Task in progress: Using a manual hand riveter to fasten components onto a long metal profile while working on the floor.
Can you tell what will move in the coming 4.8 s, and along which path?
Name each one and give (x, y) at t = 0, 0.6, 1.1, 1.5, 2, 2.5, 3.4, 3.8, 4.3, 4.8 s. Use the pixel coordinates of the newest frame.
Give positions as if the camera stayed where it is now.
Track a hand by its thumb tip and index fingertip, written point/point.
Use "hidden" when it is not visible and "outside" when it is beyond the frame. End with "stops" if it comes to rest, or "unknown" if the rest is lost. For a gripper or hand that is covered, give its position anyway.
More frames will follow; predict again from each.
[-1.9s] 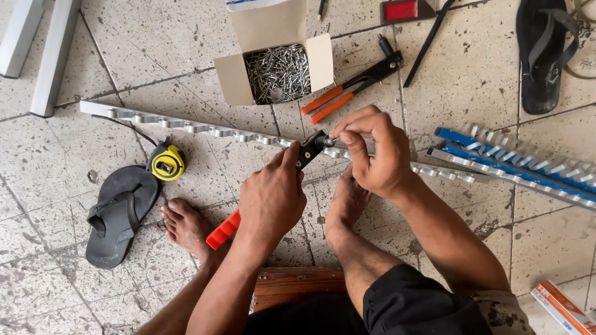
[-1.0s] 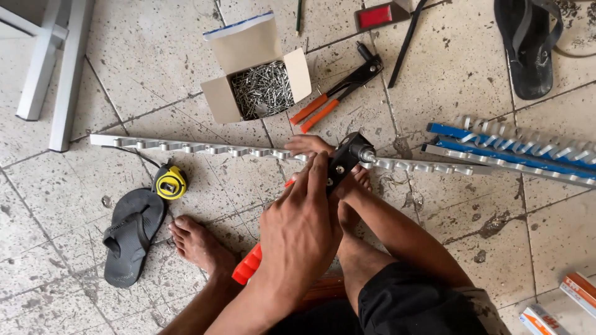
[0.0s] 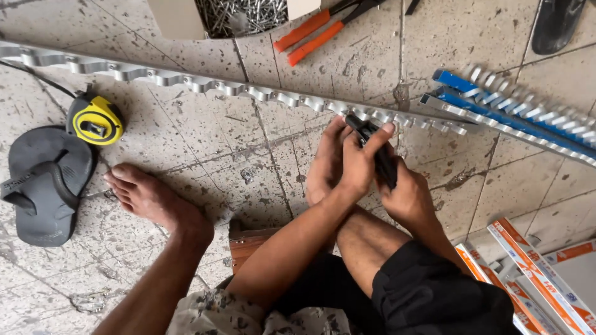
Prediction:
black hand riveter with red-orange grips: (380, 158) (365, 150) (359, 145) (357, 150) (356, 147) (363, 146) (357, 151) (353, 150) (394, 152) (451, 161)
left hand: (394, 125)/(386, 142) (372, 115)/(370, 140) (343, 115)/(371, 110) (333, 123)/(346, 124) (331, 119)/(352, 125) (338, 114)/(357, 120) (335, 113)/(351, 119) (329, 122)/(352, 124) (381, 102)/(408, 114) (447, 131)/(457, 137)
right hand: (384, 184)/(389, 169) (368, 171)/(374, 161) (366, 169)/(372, 158) (358, 180)/(368, 171) (358, 174)/(369, 168) (355, 199)/(370, 182) (354, 192)/(367, 182) (351, 181)/(364, 170) (396, 178)/(408, 186) (444, 192)/(462, 174)

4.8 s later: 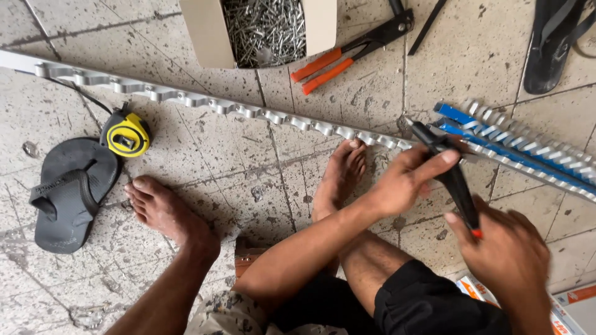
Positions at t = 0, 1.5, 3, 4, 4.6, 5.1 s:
black hand riveter with red-orange grips: (453, 181) (262, 194) (225, 193) (252, 187) (273, 182) (318, 196)
silver blind rivet: hidden hidden hidden (346, 150) (363, 159) (398, 164)
left hand: (450, 152)/(458, 159) (308, 182)/(285, 133) (275, 168)/(256, 134) (296, 170)/(290, 139) (305, 167)/(305, 157) (350, 191)/(351, 168)
right hand: (448, 211)/(464, 195) (261, 285)/(258, 255) (269, 37)/(271, 25) (352, 161)/(354, 150) (371, 167)/(373, 158) (374, 192)/(382, 124)

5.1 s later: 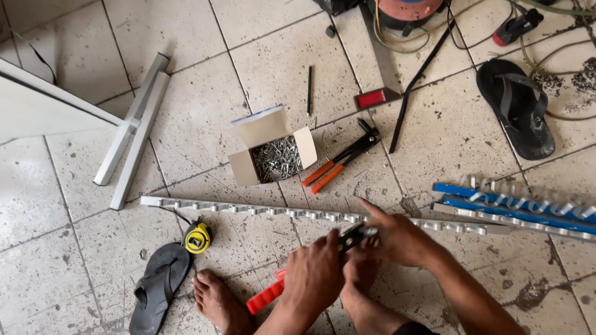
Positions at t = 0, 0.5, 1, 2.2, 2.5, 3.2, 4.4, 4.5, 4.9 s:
black hand riveter with red-orange grips: (312, 263) (401, 253) (513, 230) (356, 238) (350, 241) (356, 247) (348, 234) (341, 234) (353, 244)
long aluminium profile with hooks: (317, 215) (317, 215) (317, 215) (261, 213) (260, 213) (262, 212) (256, 212) stops
silver blind rivet: (372, 231) hidden hidden (316, 218) hidden hidden hidden hidden hidden
left hand: (337, 258)/(336, 239) (438, 254)/(420, 221) (349, 225)/(345, 196) (320, 218)/(316, 219) (319, 217)/(325, 216) (324, 220)/(315, 222) (321, 238)/(328, 236) (312, 224)/(344, 231) (315, 225)/(349, 230)
right hand: (359, 258)/(354, 203) (381, 235)/(378, 212) (523, 223)/(506, 209) (362, 254)/(367, 244) (364, 254)/(361, 238) (361, 249)/(358, 239) (357, 253)/(360, 231) (360, 255)/(360, 235) (365, 280)/(372, 260)

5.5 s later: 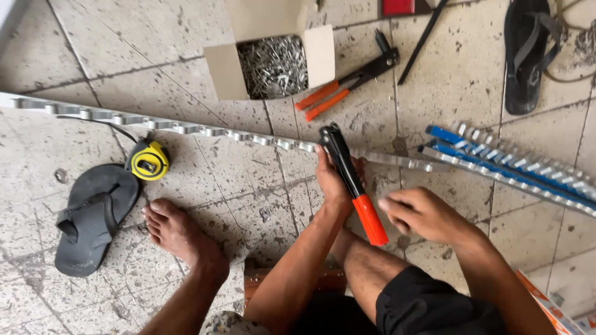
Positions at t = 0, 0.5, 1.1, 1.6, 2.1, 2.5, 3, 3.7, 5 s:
black hand riveter with red-orange grips: (353, 186) (351, 183) (354, 176) (372, 193) (363, 191) (355, 182) (357, 182) (361, 183) (355, 189)
left hand: (314, 148)/(350, 161) (314, 156)/(354, 168) (316, 149)/(356, 165) (320, 156)/(349, 158) (318, 152)/(355, 171) (316, 154)/(351, 174) (315, 153)/(350, 172) (317, 153)/(351, 171) (326, 158)/(352, 173)
right hand: (382, 209)/(386, 220) (354, 218)/(367, 196) (364, 224)/(374, 199) (380, 218)/(396, 213) (362, 216)/(363, 196) (372, 205)/(376, 192) (362, 215)/(368, 213) (369, 216)/(377, 202) (364, 221)/(371, 212)

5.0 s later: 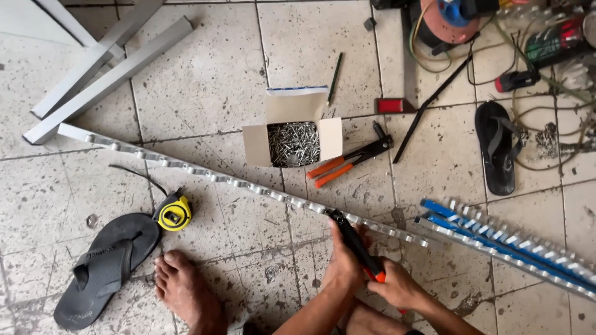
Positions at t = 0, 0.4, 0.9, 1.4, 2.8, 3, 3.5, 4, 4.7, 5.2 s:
black hand riveter with red-orange grips: (359, 249) (360, 244) (371, 236) (493, 232) (352, 210) (296, 208) (274, 206) (296, 220) (354, 233) (412, 229)
long aluminium profile with hooks: (256, 189) (255, 185) (267, 195) stops
silver blind rivet: hidden hidden hidden hidden hidden hidden hidden (387, 186) (388, 171) (389, 163)
left hand: (334, 217)/(356, 233) (367, 222)/(363, 224) (381, 239)/(373, 228) (376, 242)/(374, 233) (370, 219)/(360, 193) (320, 205)/(300, 181) (296, 208)/(278, 182) (318, 221)/(310, 187) (376, 235)/(369, 203) (451, 241)/(432, 206)
right hand: (368, 284)/(374, 275) (367, 285)/(371, 274) (373, 257)/(374, 260) (510, 253)/(527, 232) (329, 260)/(322, 247) (316, 165)/(315, 155) (298, 131)/(301, 130) (411, 185)/(402, 184) (346, 237)/(354, 188) (389, 234)/(372, 210)

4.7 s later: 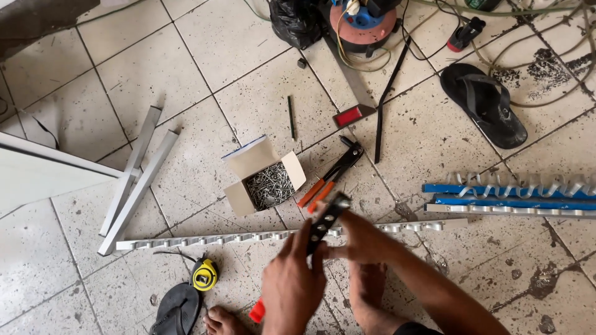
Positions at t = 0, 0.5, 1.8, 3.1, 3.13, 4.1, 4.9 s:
black hand riveter with red-orange grips: (303, 251) (356, 230) (415, 213) (363, 251) (362, 251) (352, 244) (365, 257)
long aluminium profile with hooks: (291, 234) (291, 234) (291, 234) (275, 239) stops
silver blind rivet: (303, 191) (313, 182) (409, 149) (326, 234) (326, 234) hidden hidden
left hand: (322, 247)/(310, 221) (355, 234)/(342, 207) (272, 242)/(308, 233) (325, 232)/(324, 234) (324, 231)/(324, 234) (320, 266)/(335, 242) (328, 236)/(354, 240)
right hand: (322, 255)/(317, 209) (354, 240)/(340, 223) (419, 198)/(403, 189) (372, 267)/(376, 256) (373, 268)/(376, 255) (359, 260)/(365, 246) (383, 271)/(385, 249)

